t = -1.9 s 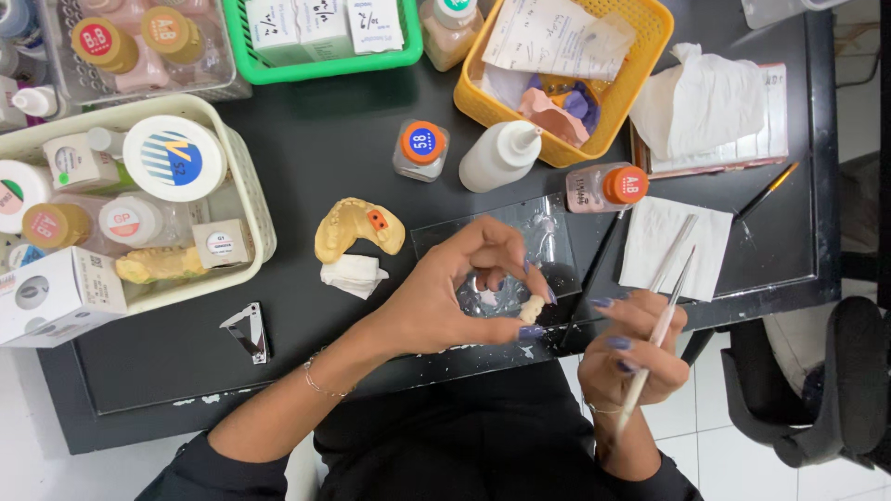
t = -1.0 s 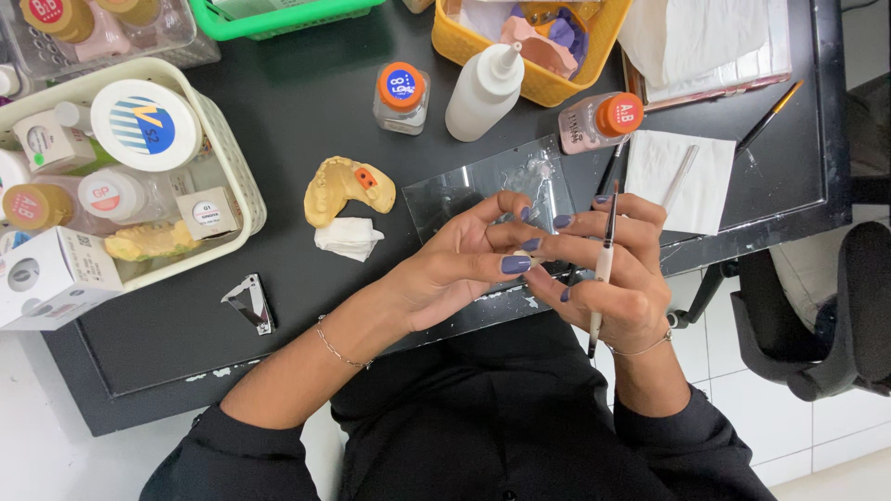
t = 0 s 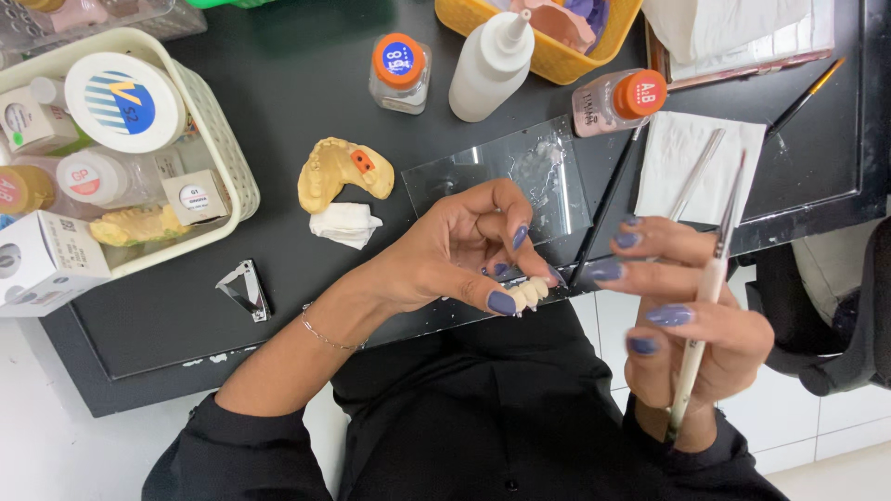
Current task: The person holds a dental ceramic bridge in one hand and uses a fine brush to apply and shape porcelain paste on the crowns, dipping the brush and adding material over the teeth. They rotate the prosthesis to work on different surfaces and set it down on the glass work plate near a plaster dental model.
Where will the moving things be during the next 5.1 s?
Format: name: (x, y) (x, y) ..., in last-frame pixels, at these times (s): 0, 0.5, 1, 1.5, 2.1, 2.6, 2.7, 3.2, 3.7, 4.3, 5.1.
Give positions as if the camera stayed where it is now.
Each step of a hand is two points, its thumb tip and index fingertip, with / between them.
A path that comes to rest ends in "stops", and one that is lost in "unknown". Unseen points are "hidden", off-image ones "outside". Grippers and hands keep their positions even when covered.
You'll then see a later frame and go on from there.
ivory ceramic dental bridge: (528, 294) (521, 294) (495, 220) (495, 211) (498, 212) (498, 214) (498, 214) (499, 229) (505, 233) (510, 287) (511, 301)
fine white-handled brush: (707, 299) (665, 389) (723, 277) (647, 261) (626, 246) (622, 244) (622, 244) (668, 267) (760, 280) (742, 360) (667, 369)
left hand: (507, 315)/(508, 243) (496, 312)/(490, 248) (474, 244)/(457, 189) (478, 225)/(455, 184) (475, 221)/(464, 174) (473, 221)/(462, 177) (475, 221)/(464, 174) (481, 247)/(458, 196) (489, 256)/(468, 197) (492, 304)/(476, 239) (491, 311)/(482, 247)
right hand: (628, 346)/(658, 308) (670, 428)/(646, 378) (713, 284)/(710, 260) (635, 251)/(632, 240) (609, 235)/(611, 231) (607, 235)/(611, 234) (608, 239)/(611, 235) (660, 260)/(657, 248) (710, 232)/(712, 248) (695, 339)/(680, 311) (648, 372)/(657, 328)

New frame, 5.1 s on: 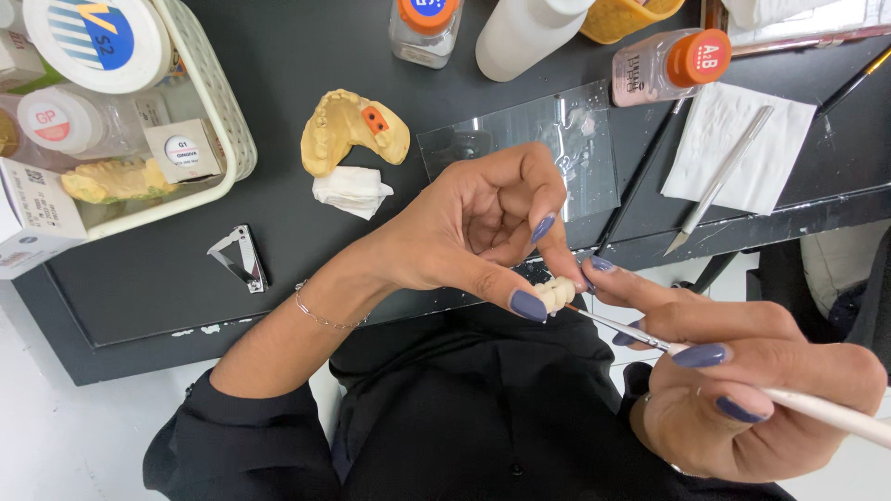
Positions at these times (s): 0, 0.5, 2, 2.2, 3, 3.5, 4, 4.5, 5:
ivory ceramic dental bridge: (554, 294) (552, 291) (550, 271) (551, 272) (550, 269) (551, 272) (550, 269) (553, 273) (552, 277)
fine white-handled brush: (745, 385) (719, 395) (692, 398) (696, 397) (689, 394) (693, 400) (685, 401) (692, 405) (704, 407)
left hand: (530, 304)/(523, 230) (527, 301)/(520, 226) (525, 281)/(516, 209) (525, 281)/(516, 209) (525, 278)/(517, 210) (526, 280)/(518, 210) (525, 279)/(516, 208) (523, 279)/(518, 212) (520, 280)/(518, 215)
right hand: (724, 388)/(730, 336) (679, 390)/(695, 343) (655, 374)/(673, 336) (660, 379)/(682, 340) (663, 374)/(675, 332) (665, 382)/(687, 341) (656, 382)/(669, 346) (666, 386)/(679, 349) (686, 406)/(698, 360)

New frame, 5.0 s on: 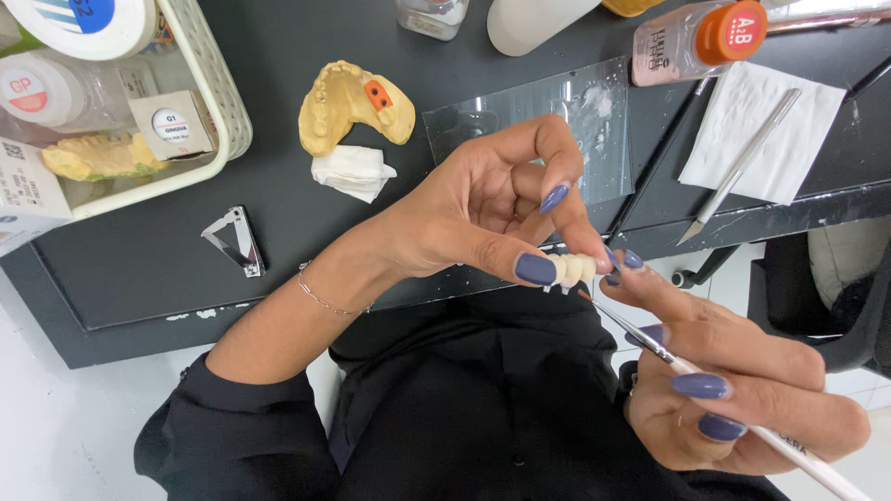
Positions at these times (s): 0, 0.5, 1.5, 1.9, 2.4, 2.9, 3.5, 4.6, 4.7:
fine white-handled brush: (731, 412) (720, 408) (712, 406) (708, 400) (708, 408) (710, 408) (722, 403) (720, 416) (720, 417)
left hand: (536, 272)/(534, 202) (537, 270)/(535, 197) (527, 258)/(537, 198) (527, 257)/(538, 196) (525, 258)/(538, 201) (529, 256)/(537, 199) (529, 257)/(538, 200) (533, 288)/(541, 214) (532, 288)/(540, 214)
right hand: (711, 410)/(725, 361) (692, 387)/(703, 348) (667, 374)/(697, 354) (671, 369)/(695, 352) (681, 399)/(709, 366) (691, 401)/(700, 355) (685, 385)/(718, 350) (675, 395)/(712, 364) (667, 389)/(706, 362)

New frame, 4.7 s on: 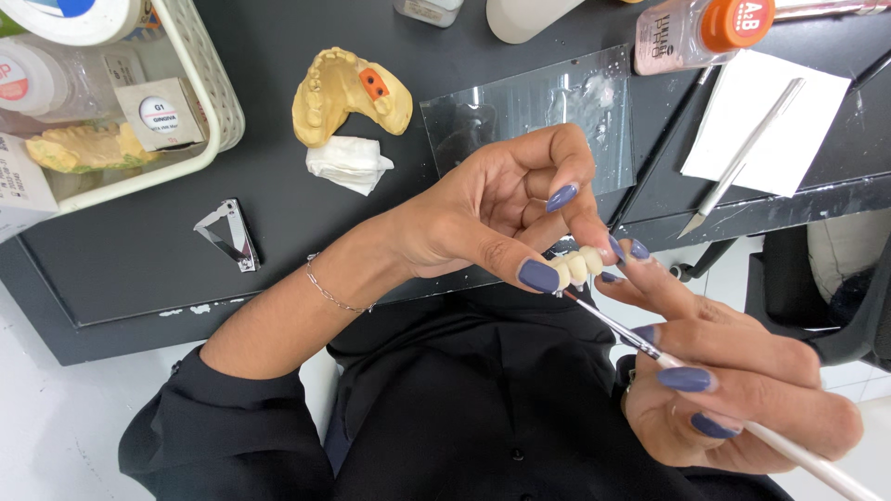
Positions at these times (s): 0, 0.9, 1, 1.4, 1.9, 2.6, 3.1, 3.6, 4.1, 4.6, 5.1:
ivory ceramic dental bridge: (576, 267) (574, 266) (574, 268) (577, 267) (577, 267) (580, 251) (601, 219) (612, 229) (600, 207) stops
fine white-handled brush: (725, 411) (713, 404) (716, 408) (716, 407) (722, 405) (728, 387) (721, 269) (732, 262) (729, 337) (700, 350) (705, 354)
left hand: (534, 280)/(541, 204) (537, 279)/(538, 205) (536, 280)/(538, 206) (537, 279)/(539, 205) (534, 277)/(541, 204) (544, 251)/(548, 191) (564, 241)/(567, 178) (572, 241)/(560, 194) (553, 200)/(556, 183) stops
right hand: (670, 382)/(711, 355) (648, 366)/(705, 359) (645, 368)/(706, 359) (646, 373)/(707, 355) (650, 370)/(713, 357) (707, 384)/(729, 333) (579, 281)/(689, 267) (597, 269)/(708, 254) (729, 374)/(694, 294) (682, 378)/(655, 317) (681, 368)/(663, 322)

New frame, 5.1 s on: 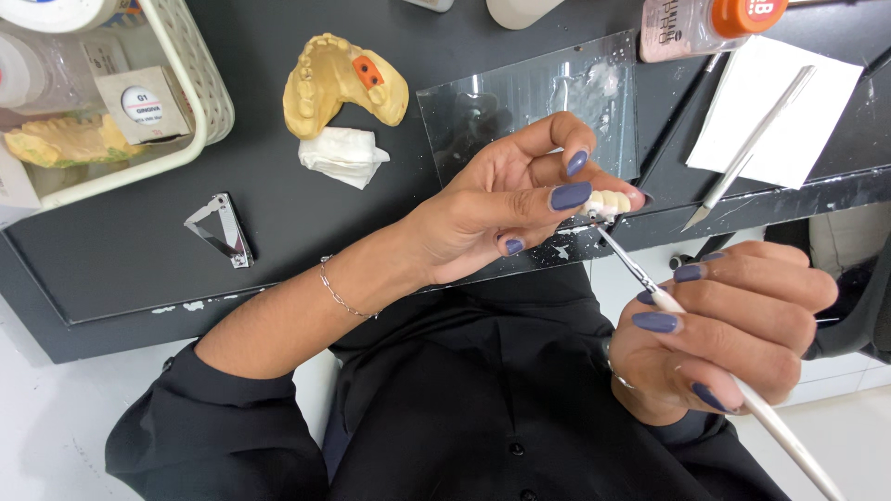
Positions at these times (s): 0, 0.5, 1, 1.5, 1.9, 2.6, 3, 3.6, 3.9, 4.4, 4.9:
fine white-handled brush: (714, 356) (702, 360) (697, 361) (686, 360) (673, 356) (689, 353) (694, 359) (708, 373) stops
right hand: (690, 371)/(670, 322) (683, 392)/(664, 326) (676, 383)/(654, 327) (669, 379)/(650, 329) (652, 379)/(643, 329) (675, 380)/(653, 320) (679, 382)/(652, 321) (692, 392)/(665, 332) (696, 387)/(671, 331) stops

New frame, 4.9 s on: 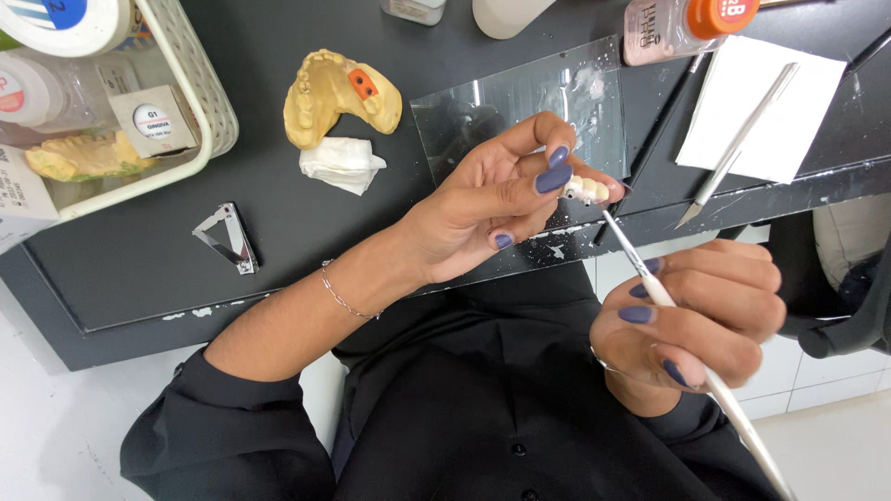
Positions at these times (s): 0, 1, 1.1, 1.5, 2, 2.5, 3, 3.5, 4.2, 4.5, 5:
ivory ceramic dental bridge: (585, 189) (586, 191) (586, 192) (596, 215) (600, 218) (600, 219) (599, 220) (577, 198) (532, 174) (531, 179) (525, 175)
fine white-handled brush: (693, 348) (694, 351) (685, 347) (762, 363) (750, 352) (753, 354) (758, 357) (821, 289) (733, 279) (700, 261) (662, 277)
left hand: (539, 180)/(549, 171) (539, 180)/(549, 168) (543, 182)/(550, 169) (561, 227)/(561, 177) (562, 232)/(553, 183) (561, 229)/(555, 185) (560, 223)/(555, 183) (544, 201)/(523, 154) (511, 192)/(486, 143) stops
right hand: (677, 363)/(656, 314) (673, 362)/(652, 315) (677, 368)/(650, 315) (764, 391)/(743, 327) (747, 387)/(723, 317) (751, 385)/(725, 318) (754, 379)/(733, 321) (800, 251)/(824, 253) (709, 246)/(706, 228) (672, 238)/(691, 223) (649, 281)/(657, 255)

